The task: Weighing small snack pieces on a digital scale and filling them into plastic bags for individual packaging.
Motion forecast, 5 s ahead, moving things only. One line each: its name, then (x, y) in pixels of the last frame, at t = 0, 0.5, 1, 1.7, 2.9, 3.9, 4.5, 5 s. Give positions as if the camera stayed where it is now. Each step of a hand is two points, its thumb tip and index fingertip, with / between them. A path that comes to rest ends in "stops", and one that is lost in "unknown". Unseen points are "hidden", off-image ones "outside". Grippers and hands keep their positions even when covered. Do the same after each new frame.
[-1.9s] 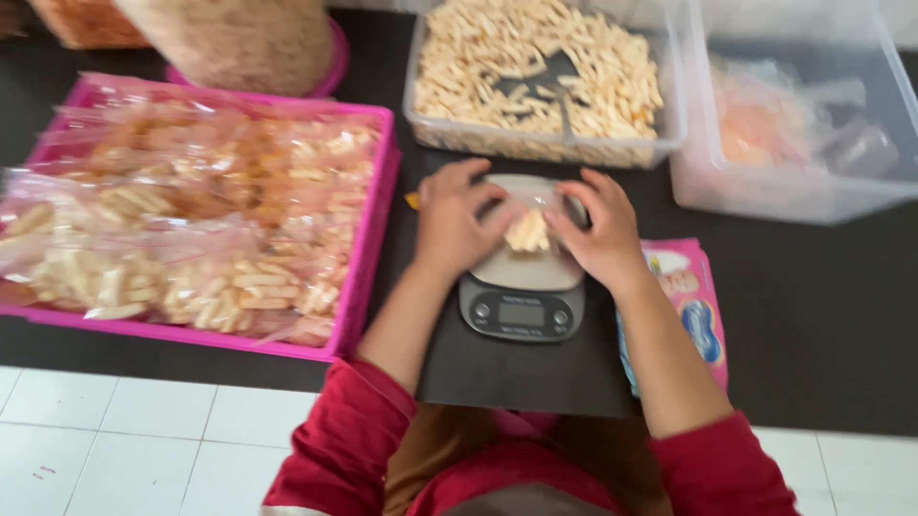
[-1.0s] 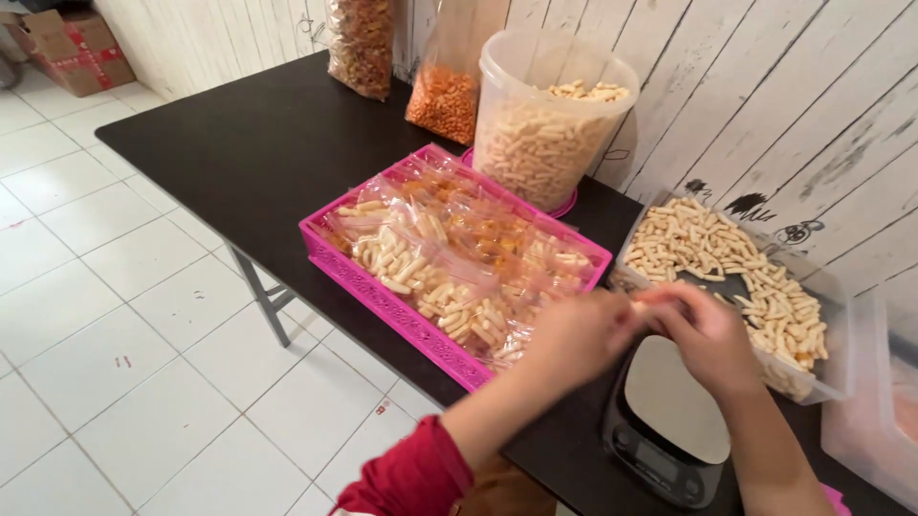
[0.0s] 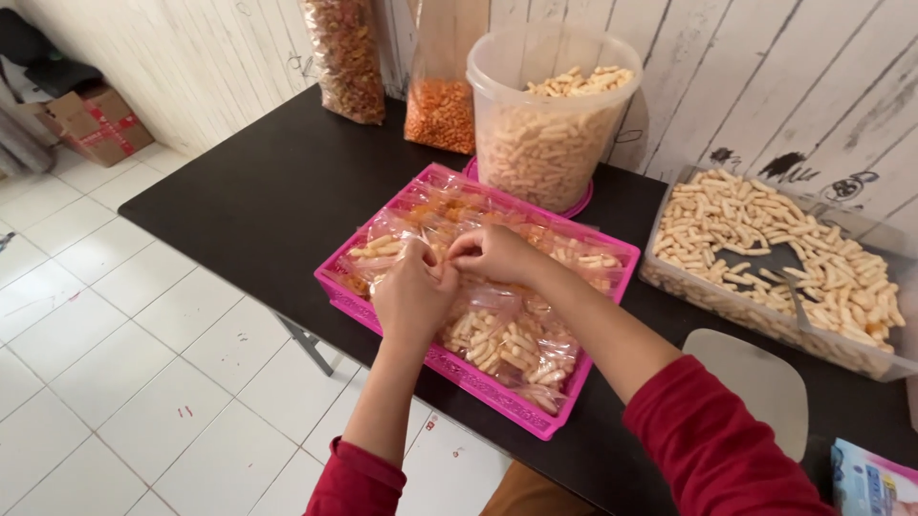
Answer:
small clear zip bag: hidden hidden hidden hidden outside (783, 257) (778, 262) (782, 254)
left hand: (453, 269)/(430, 269) (681, 259)/(662, 246) outside outside outside (777, 254)/(757, 248) (773, 270)/(782, 256) (767, 258)/(777, 255)
right hand: (455, 267)/(446, 260) (686, 250)/(682, 243) outside outside outside (826, 245)/(826, 236) (789, 270)/(786, 255) (794, 257)/(809, 249)

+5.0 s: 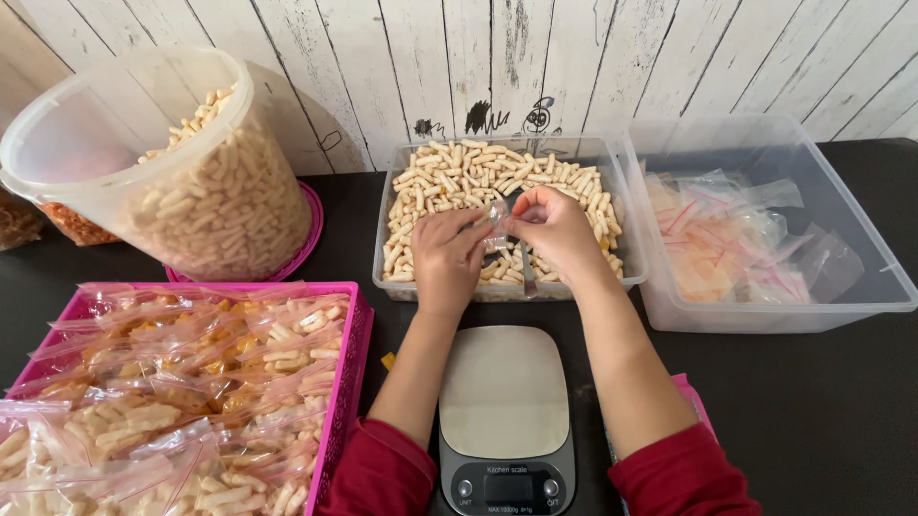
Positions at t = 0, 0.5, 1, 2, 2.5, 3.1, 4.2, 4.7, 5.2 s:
small clear zip bag: (495, 226) (494, 230) (485, 231) (483, 237) (469, 241) (450, 222) (454, 224) (462, 228) (457, 235)
metal spoon: (526, 267) (526, 267) (526, 267) (526, 267) (526, 267) (550, 213) (542, 221) (565, 188) (517, 194)
left hand: (487, 233)/(492, 228) (516, 256)/(491, 194) (521, 258)/(476, 195) (520, 257)/(479, 191) (495, 241)/(478, 207) (474, 223)/(447, 197) (477, 229)/(448, 195) (482, 240)/(457, 200) (487, 236)/(457, 194)
right hand: (504, 226)/(513, 211) (500, 236)/(504, 220) (497, 221)/(502, 210) (508, 227)/(484, 223) (510, 227)/(481, 222) (537, 200)/(548, 211) (537, 219)/(526, 226) (590, 170)/(576, 174) (558, 165)/(523, 181)

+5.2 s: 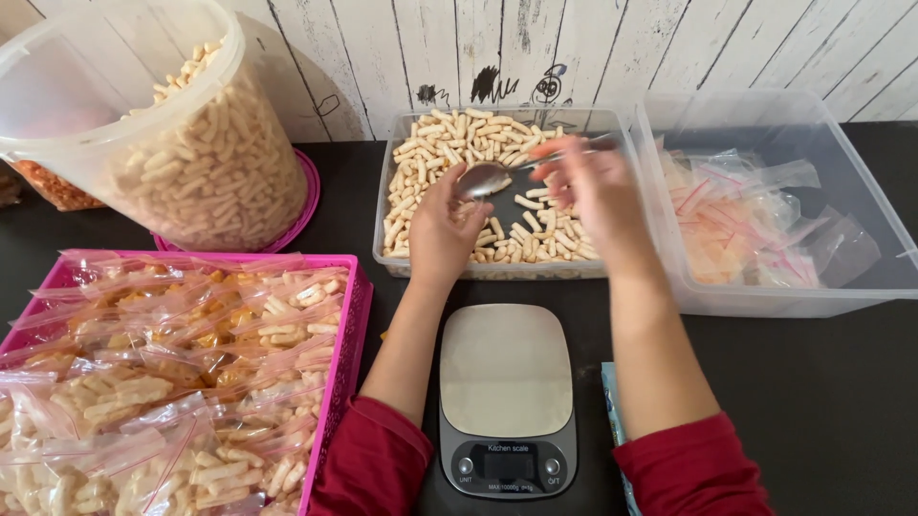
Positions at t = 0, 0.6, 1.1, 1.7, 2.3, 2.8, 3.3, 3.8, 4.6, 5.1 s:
metal spoon: (531, 165) (535, 209) (575, 163) (497, 200) (504, 181) (543, 185) (545, 197) (571, 156) (520, 160) (523, 194)
left hand: (493, 210)/(462, 165) (484, 207)/(455, 164) (480, 208)/(455, 160) (482, 211)/(453, 152) (488, 198)/(460, 168) (467, 197)/(446, 167) (470, 198)/(449, 164) (483, 203)/(459, 165) (489, 204)/(461, 161) (443, 187)/(448, 154)
right hand: (575, 134)/(536, 151) (545, 193)/(534, 202) (616, 140)/(594, 155) (502, 199)/(489, 195) (521, 173)/(510, 170) (564, 172)/(556, 176) (567, 176)/(553, 186) (604, 130)/(587, 145) (538, 150)/(530, 150) (537, 191)/(527, 178)

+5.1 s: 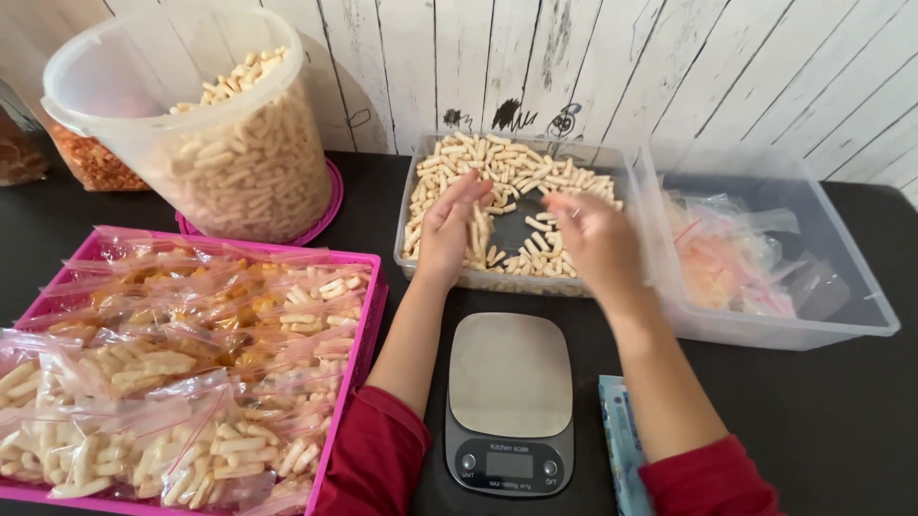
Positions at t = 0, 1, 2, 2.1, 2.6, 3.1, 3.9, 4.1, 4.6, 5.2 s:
small clear zip bag: (475, 224) (513, 363) (507, 360) (507, 360) (500, 374) (458, 392) (163, 396) (169, 395) hidden hidden
metal spoon: (539, 212) (533, 261) stops
left hand: (466, 199)/(473, 170) (517, 339)/(502, 297) (470, 315)/(465, 302) (477, 322)/(474, 314) (502, 355)/(471, 303) (449, 384)/(449, 368) (128, 369)/(164, 376) (122, 369)/(166, 367) (369, 298)/(382, 300) (693, 261)/(708, 264)
right hand: (553, 209)/(544, 197) (525, 337)/(528, 314) (574, 329)/(566, 322) (563, 328)/(558, 325) (509, 339)/(509, 329) (472, 369)/(461, 362) (186, 391)/(175, 392) (208, 378)/(177, 377) (463, 306)/(434, 293) (769, 260)/(749, 246)

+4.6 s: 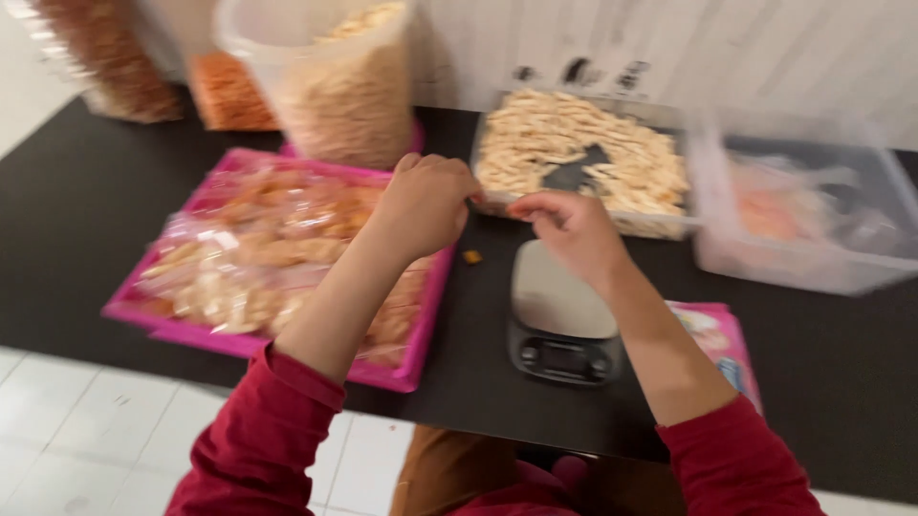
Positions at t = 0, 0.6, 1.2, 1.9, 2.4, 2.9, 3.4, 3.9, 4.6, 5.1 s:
small clear zip bag: hidden hidden hidden hidden hidden (819, 174) (799, 171) (809, 158) (820, 159) (759, 116)
left hand: (461, 205)/(470, 209) (748, 209)/(763, 213) (733, 220)/(749, 218) (722, 226)/(728, 220) (742, 192)/(751, 186) (767, 231)/(767, 177) (783, 161)/(787, 156) (784, 148)/(782, 144) (803, 152)/(801, 151) (744, 126)/(745, 99)
right hand: (538, 218)/(514, 206) (825, 206)/(805, 194) (753, 247)/(756, 222) (786, 209)/(783, 205) (784, 190)/(784, 194) (855, 166)/(844, 165) (839, 159)/(832, 153) (850, 153)/(844, 147) (863, 153)/(848, 159) (831, 155)/(820, 160)

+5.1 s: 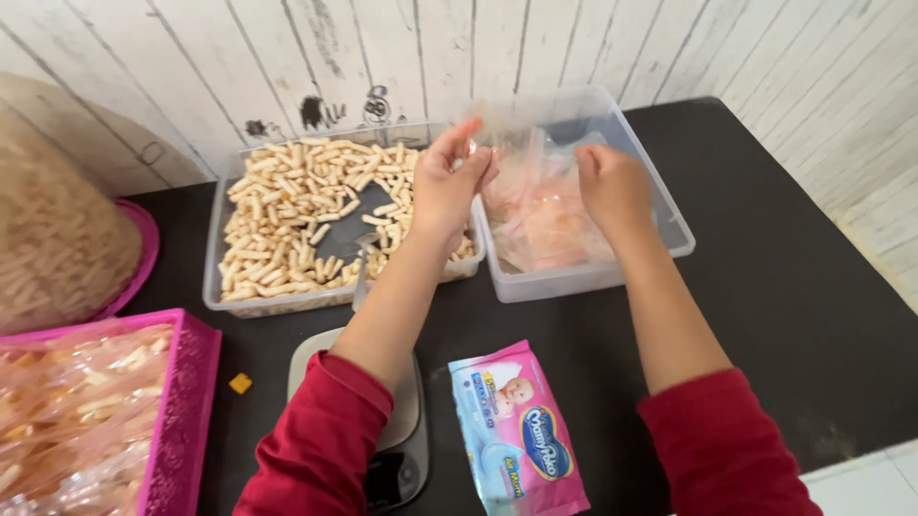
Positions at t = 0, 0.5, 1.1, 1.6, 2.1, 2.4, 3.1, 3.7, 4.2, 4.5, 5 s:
small clear zip bag: (495, 136) (391, 197) (330, 241) (323, 242) (328, 247) (332, 247) (281, 223) (288, 227) (291, 222) (309, 226) (316, 233)
metal spoon: (361, 272) (361, 272) (361, 272) (361, 272) (361, 272) (361, 272) (356, 260) (372, 226) (394, 203) (389, 175) (314, 199)
left hand: (483, 151)/(475, 120) (371, 196)/(328, 147) (333, 224)/(329, 222) (327, 228)/(312, 231) (361, 265)/(325, 195) (365, 270)/(334, 205) (308, 217)/(278, 195) (315, 220)/(287, 198) (319, 222)/(280, 197) (352, 233)/(309, 199) (351, 234)/(322, 208)
right hand: (581, 153)/(578, 156) (421, 178)/(406, 170) (332, 217)/(331, 199) (329, 228)/(317, 221) (345, 241)/(322, 236) (351, 248)/(329, 245) (352, 255)/(347, 257) (375, 210)/(374, 221) (423, 170)/(415, 182) (425, 145)/(414, 155) (336, 177)/(338, 181)

